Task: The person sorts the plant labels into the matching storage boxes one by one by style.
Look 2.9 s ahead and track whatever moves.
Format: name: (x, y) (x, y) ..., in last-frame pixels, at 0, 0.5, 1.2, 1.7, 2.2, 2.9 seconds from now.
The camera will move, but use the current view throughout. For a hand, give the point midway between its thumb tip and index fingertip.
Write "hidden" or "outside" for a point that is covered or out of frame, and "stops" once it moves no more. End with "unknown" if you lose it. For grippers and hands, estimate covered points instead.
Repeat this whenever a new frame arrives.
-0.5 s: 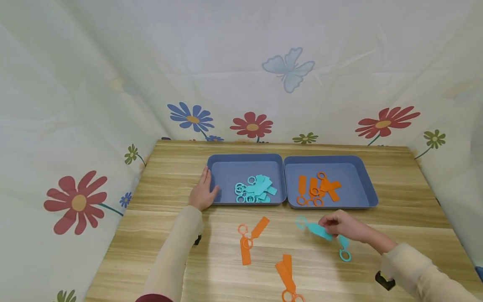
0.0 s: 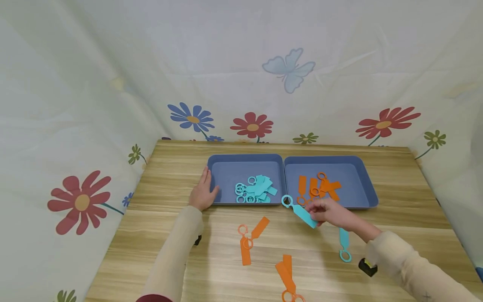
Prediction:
teal plant label with ring: (300, 212) (287, 194) (271, 183) (263, 183) (259, 187) (259, 189)
right hand: (301, 213) (289, 196) (271, 185) (264, 187) (261, 191) (264, 193)

